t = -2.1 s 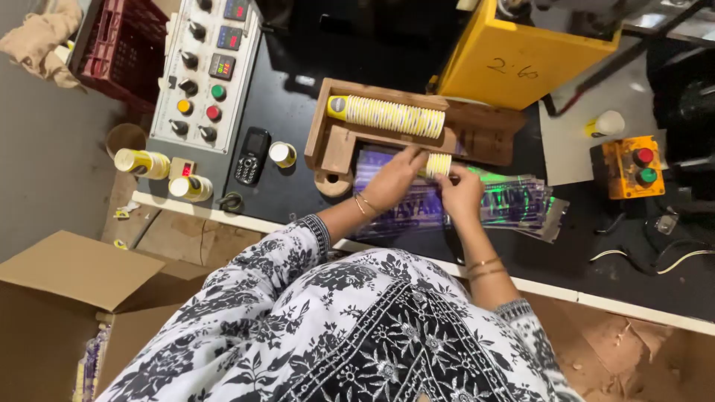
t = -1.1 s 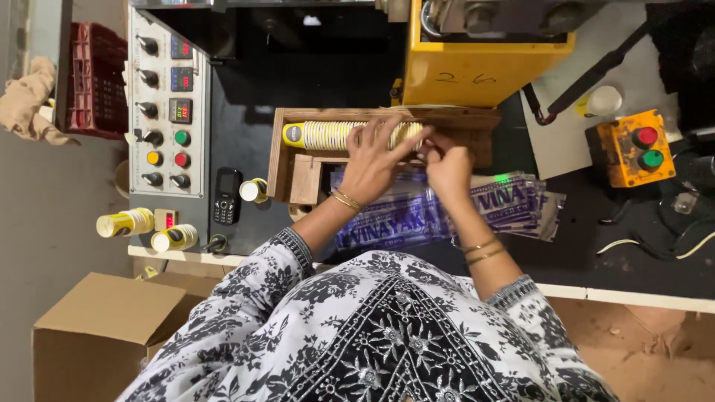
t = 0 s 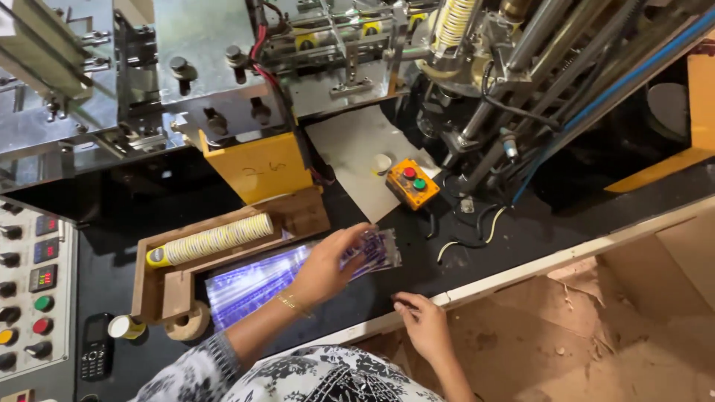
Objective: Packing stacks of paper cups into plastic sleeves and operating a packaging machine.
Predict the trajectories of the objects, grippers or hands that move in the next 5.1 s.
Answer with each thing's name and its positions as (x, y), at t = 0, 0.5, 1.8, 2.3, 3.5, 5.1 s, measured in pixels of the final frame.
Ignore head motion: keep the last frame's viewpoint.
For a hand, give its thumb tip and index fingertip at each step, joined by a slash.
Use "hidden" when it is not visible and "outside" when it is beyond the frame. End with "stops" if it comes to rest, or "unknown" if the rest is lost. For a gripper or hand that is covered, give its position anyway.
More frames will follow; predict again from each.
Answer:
left hand: (363, 259)/(370, 226) (323, 277)/(327, 254) (217, 273)/(219, 259) (225, 270)/(229, 257) (309, 301)/(312, 290) (435, 324)/(440, 311)
right hand: (398, 305)/(397, 295) (383, 299)/(380, 289) (299, 295)/(298, 284) (293, 299)/(294, 289) (385, 288)/(380, 275) outside

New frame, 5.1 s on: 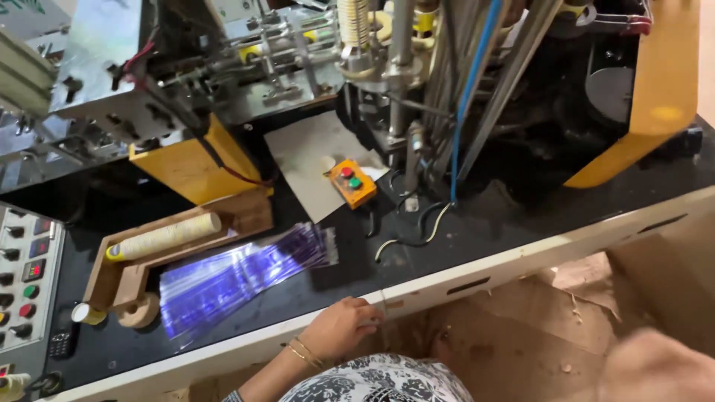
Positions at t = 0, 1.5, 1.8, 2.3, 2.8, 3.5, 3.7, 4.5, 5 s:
long stack of yellow paper cups: (164, 237) (164, 237) (164, 237) (164, 237) (164, 237) (170, 234) (149, 227) stops
left hand: (372, 331)/(379, 318) (452, 306)/(459, 293) (465, 296)/(471, 289) (454, 302)/(461, 296) (314, 298)/(322, 278) (244, 241)/(251, 223) (285, 247)/(293, 212) unknown
right hand: (622, 337)/(593, 314) (548, 289)/(539, 281) (546, 283)/(534, 278) (539, 278)/(527, 272) (418, 280)/(410, 276) (292, 343)/(289, 328) (307, 319)/(304, 306) (384, 290)/(379, 273) (367, 276)/(366, 264)

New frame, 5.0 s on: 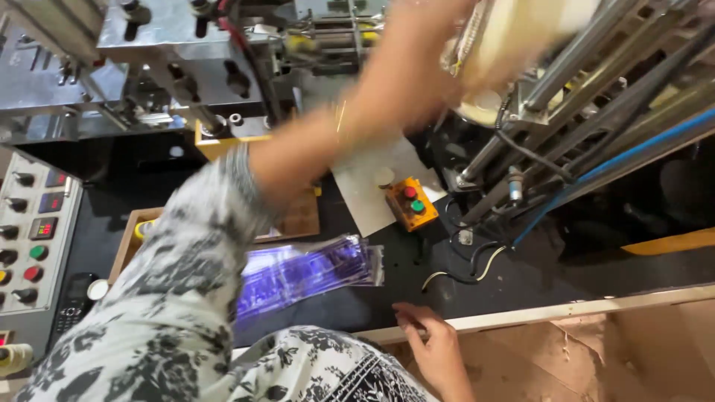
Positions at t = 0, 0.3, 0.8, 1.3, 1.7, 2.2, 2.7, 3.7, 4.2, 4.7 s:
long stack of yellow paper cups: (145, 230) (145, 230) (145, 230) (187, 256) (204, 256) (216, 246) stops
short stack of yellow paper cups: (508, 39) (308, 231) (264, 244) (276, 247) (281, 247) (304, 293) (233, 281) stops
clear plastic sleeve with purple print: hidden hidden hidden hidden hidden hidden (300, 293) (214, 282) (235, 286) (266, 313)
left hand: (467, 88)/(482, 8) (320, 246)/(331, 223) (280, 245)/(293, 231) (281, 267)/(276, 238) (286, 263)/(282, 241) (259, 280)/(258, 258) (244, 343)/(251, 322) (81, 305)/(82, 276) (110, 284)/(127, 286) (153, 292)/(165, 306)
right hand: (403, 320)/(401, 305) (364, 334)/(362, 321) (316, 248)/(328, 240) (317, 254)/(319, 246) (302, 260)/(312, 252) (323, 303)/(332, 293) (289, 340)/(283, 312) (348, 250)/(345, 244) (362, 281)/(362, 283) (391, 318)/(388, 318)

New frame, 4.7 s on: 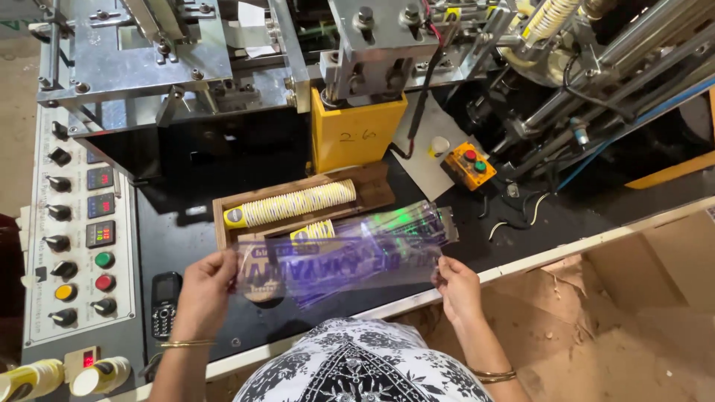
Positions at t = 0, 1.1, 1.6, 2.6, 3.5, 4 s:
long stack of yellow paper cups: (290, 204) (290, 204) (290, 204) (290, 204) (290, 204) (276, 205)
clear plastic sleeve with purple print: (337, 266) (418, 358) outside outside (367, 286) (352, 269)
left hand: (233, 254)/(244, 268) (371, 362)/(358, 359) (455, 385)/(443, 379) (450, 389)/(443, 386) (311, 277)/(312, 262) (227, 222)/(227, 203)
right hand: (441, 260)/(437, 261) (494, 343)/(496, 334) (463, 388)/(458, 382) (469, 391)/(466, 393) (423, 246)/(412, 240) (337, 194)/(336, 199)

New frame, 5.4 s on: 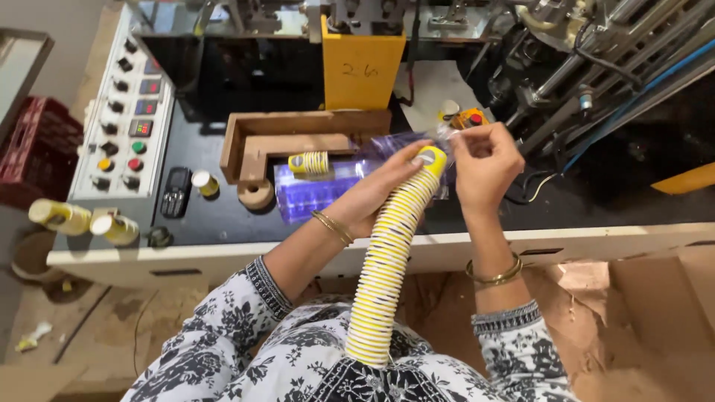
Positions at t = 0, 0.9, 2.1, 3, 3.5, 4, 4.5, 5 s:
long stack of yellow paper cups: (389, 251) (453, 304) (398, 300) (369, 286) (397, 285) (412, 273) (416, 273) (382, 279)
clear plastic sleeve with purple print: (408, 151) (471, 223) (392, 292) (363, 282) (395, 281) (410, 267) (415, 272) (384, 272)
left hand: (418, 158)/(432, 141) (420, 230)/(415, 233) (392, 254)/(382, 248) (344, 260)/(342, 279) (386, 266)/(389, 275) (400, 251)/(407, 242) (392, 270)/(399, 271) (382, 263)/(384, 257)
right hand: (455, 134)/(466, 137) (470, 250)/(479, 257) (413, 266)/(420, 271) (416, 272)/(407, 270) (397, 261)/(400, 255) (406, 268)/(413, 261) (415, 270)/(425, 266) (392, 267)/(397, 264)

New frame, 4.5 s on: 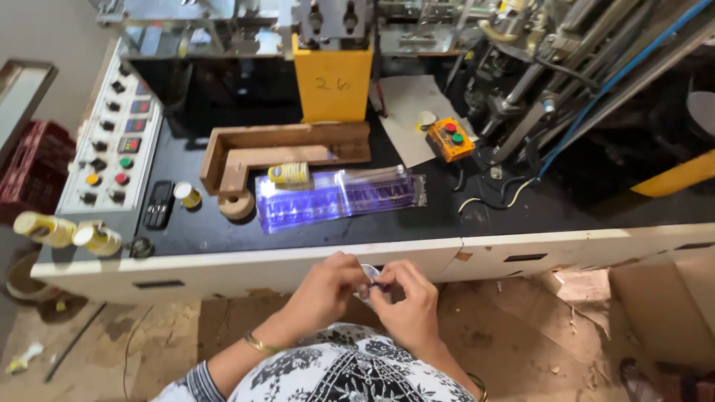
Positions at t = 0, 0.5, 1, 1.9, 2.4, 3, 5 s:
long stack of yellow paper cups: (369, 285) (336, 290) (287, 308) outside hidden hidden hidden
short stack of yellow paper cups: (288, 173) (288, 173) (288, 173) (288, 173) (284, 177) (226, 150) hidden
clear plastic sleeve with purple print: (370, 284) (337, 284) (288, 305) outside hidden hidden hidden
left hand: (354, 284)/(361, 285) (346, 277)/(349, 272) (312, 302)/(302, 266) (227, 251)/(234, 238) (282, 195)/(307, 182) (238, 166)/(246, 157) unknown
right hand: (376, 283)/(385, 279) (352, 281)/(357, 278) (329, 291)/(331, 294) (334, 301)/(324, 284) (336, 296)/(333, 275) (326, 273)/(331, 259) (451, 303)/(451, 296)

